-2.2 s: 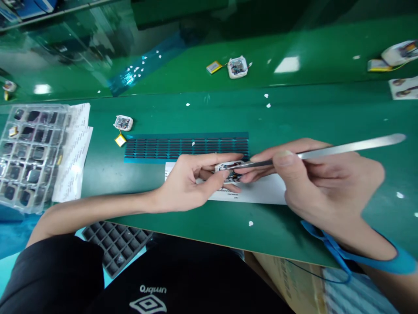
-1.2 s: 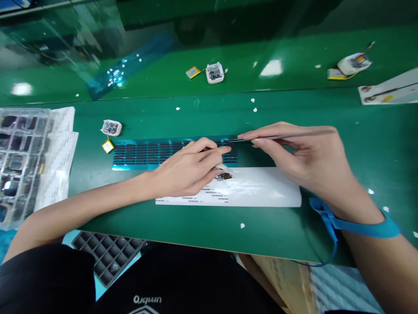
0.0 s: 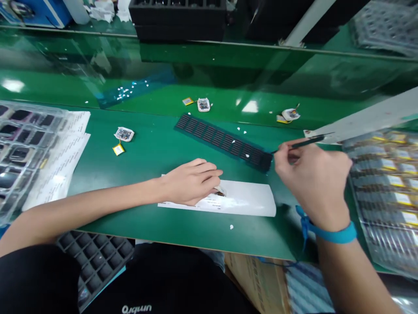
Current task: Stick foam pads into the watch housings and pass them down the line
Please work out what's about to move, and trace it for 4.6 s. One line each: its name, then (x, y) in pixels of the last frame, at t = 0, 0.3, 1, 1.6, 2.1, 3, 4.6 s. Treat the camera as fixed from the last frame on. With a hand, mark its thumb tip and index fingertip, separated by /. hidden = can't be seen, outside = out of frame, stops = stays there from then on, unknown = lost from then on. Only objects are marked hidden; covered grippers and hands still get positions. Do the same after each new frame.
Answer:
metal tweezers: (302, 144) (277, 151) (369, 135) (315, 148) (227, 156) (231, 179) (251, 169)
blue sheet of black foam pads: (223, 142) (203, 140) (239, 127) (180, 149) (178, 174) (170, 172) (172, 164)
white watch housing with battery: (218, 189) (216, 177) (236, 200) (179, 194) (114, 187) (192, 211) (205, 181)
left hand: (213, 188)/(211, 183) (213, 175)/(211, 170) (236, 190)/(231, 191) (173, 194)/(178, 193) (107, 189)/(118, 188) (188, 207)/(193, 207) (205, 178)/(208, 181)
right hand: (281, 148)/(279, 155) (254, 154)/(252, 166) (332, 127)/(332, 131) (293, 136)/(257, 154) (213, 155)/(208, 145) (218, 177)/(214, 172) (237, 159)/(226, 160)

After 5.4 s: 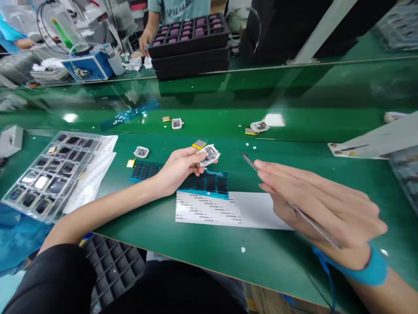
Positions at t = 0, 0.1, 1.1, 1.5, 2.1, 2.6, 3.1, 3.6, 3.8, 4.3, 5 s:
metal tweezers: (292, 205) (283, 212) (255, 217) (253, 211) (250, 209) (249, 205) (254, 199) (256, 200) (256, 206) (254, 193) (258, 190)
white watch housing with battery: (209, 155) (211, 159) (205, 164) (206, 160) (145, 123) (139, 124) (130, 125) stops
white watch housing with battery: (177, 123) (177, 123) (177, 123) (177, 123) (177, 123) (161, 129) (233, 175) (225, 176) (226, 179) (219, 178) (221, 182)
left hand: (210, 152)/(210, 158) (212, 156)/(208, 162) (226, 170)/(203, 172) (218, 166)/(207, 161) (146, 124)/(147, 117) (167, 130)/(164, 125) (250, 183)/(242, 172) (236, 180)/(234, 168) (233, 181)/(241, 174) (231, 179)/(231, 178) (233, 184)/(232, 180)
right hand: (263, 187)/(257, 172) (261, 196)/(249, 182) (242, 203)/(222, 191) (243, 201)/(224, 186) (237, 192)/(221, 183) (234, 188)/(221, 179) (242, 177)/(239, 163) (237, 179)/(233, 176) (241, 186)/(233, 180) (237, 181)/(234, 183) (249, 174)/(237, 169)

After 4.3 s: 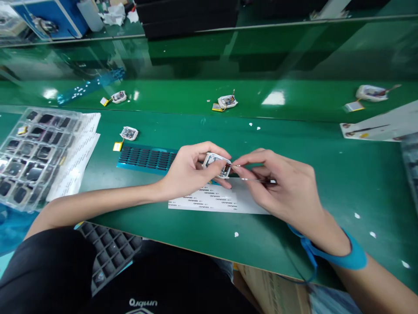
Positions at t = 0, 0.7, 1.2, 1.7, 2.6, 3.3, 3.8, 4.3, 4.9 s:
metal tweezers: (256, 181) (260, 178) (255, 189) (257, 174) (245, 200) (285, 168) (269, 161) (260, 168) (264, 172)
white watch housing with battery: (217, 165) (219, 169) (220, 174) (219, 171) (219, 174) (231, 176) (218, 207) (213, 201) (214, 201)
left hand: (231, 165)/(230, 163) (232, 171)/(231, 166) (233, 178)/(230, 174) (227, 174)/(229, 167) (228, 178)/(224, 169) (243, 184)/(240, 173) (221, 214)/(226, 212) (217, 209)/(221, 207) (216, 207)/(222, 204)
right hand: (237, 167)/(234, 169) (250, 158)/(238, 153) (244, 172)/(235, 165) (264, 160)/(242, 144) (241, 184)/(223, 170) (242, 162)/(249, 177) (259, 151)/(242, 177) (240, 166)/(237, 182) (242, 173)/(245, 192)

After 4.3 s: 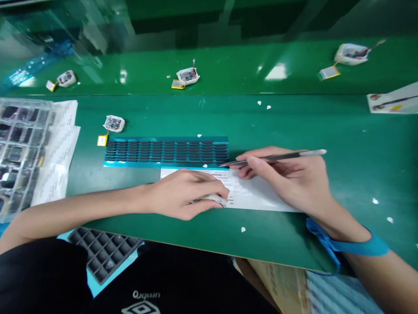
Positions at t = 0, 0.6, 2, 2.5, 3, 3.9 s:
metal tweezers: (273, 158) (277, 162) (289, 143) (288, 144) (286, 144) (270, 133)
white watch housing with battery: (217, 200) (218, 200) (216, 176) (216, 175) (215, 176) (217, 160)
left hand: (221, 206)/(225, 203) (220, 205)/(227, 199) (221, 190)/(233, 167) (220, 189)/(231, 164) (218, 191)/(231, 165) (213, 159)/(221, 160)
right hand: (247, 157)/(244, 175) (251, 165)/(253, 185) (249, 143)/(237, 163) (250, 143)/(237, 161) (246, 143)/(233, 162) (242, 138)/(234, 149)

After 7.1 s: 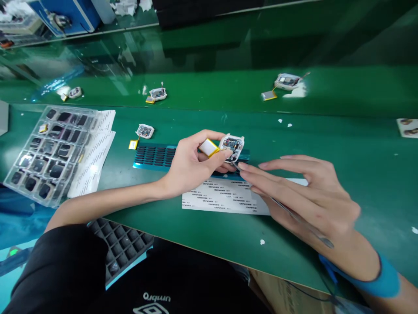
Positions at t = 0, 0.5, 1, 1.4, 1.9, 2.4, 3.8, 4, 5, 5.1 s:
metal tweezers: (284, 207) (290, 211) (289, 208) (360, 226) (305, 220) (303, 220) (291, 209) (285, 207) (313, 206) (316, 198)
white watch housing with battery: (231, 147) (170, 86) (159, 92) stops
white watch housing with battery: (157, 93) (150, 91) (145, 89) (241, 118) (275, 181) (275, 178) (257, 183) (259, 180) (274, 186) (272, 188)
left hand: (237, 153)/(229, 143) (175, 87)/(172, 84) (151, 93)/(148, 91) (242, 113)/(240, 122) (261, 174)/(268, 180) (255, 178)/(273, 170) (254, 182)/(260, 187) (248, 177)/(255, 171) (250, 180)/(251, 180) (252, 182)/(254, 180)
right hand: (254, 183)/(246, 173) (262, 180)/(261, 172) (266, 179)/(249, 169) (302, 183)/(311, 170) (263, 180)/(265, 177) (264, 178)/(264, 174) (290, 169)/(276, 161) (281, 169)/(266, 161) (262, 179)/(249, 178) (256, 179)/(252, 184)

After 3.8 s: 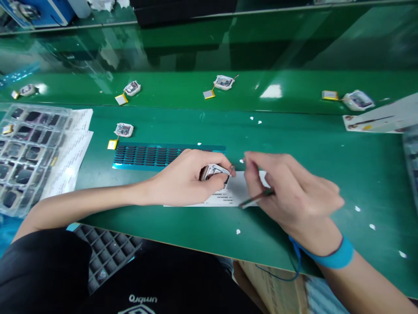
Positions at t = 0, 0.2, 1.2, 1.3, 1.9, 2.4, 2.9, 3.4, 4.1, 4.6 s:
metal tweezers: (257, 198) (252, 197) (271, 194) (273, 186) (285, 157) (260, 158) (255, 161) (294, 142) (282, 152) (278, 152)
white watch housing with battery: (216, 174) (216, 171) (229, 176) (227, 177) (225, 192) (229, 198) (229, 185) (222, 176) (227, 181) (225, 180)
left hand: (225, 175)/(231, 180) (220, 171)/(226, 165) (222, 174)/(221, 174) (223, 175)/(224, 174) (226, 196)/(229, 195) (223, 208)/(228, 206) (222, 190)/(228, 193) (226, 193)/(238, 183) (228, 201)/(234, 180) (229, 204)/(233, 180)
right hand: (256, 162)/(242, 155) (249, 162)/(234, 155) (231, 172)/(220, 172) (225, 173)/(223, 178) (270, 126)/(243, 169) (241, 157)/(237, 181) (234, 169)/(234, 190) (278, 141)/(262, 158) (254, 152)/(248, 168) (253, 154)/(245, 169)

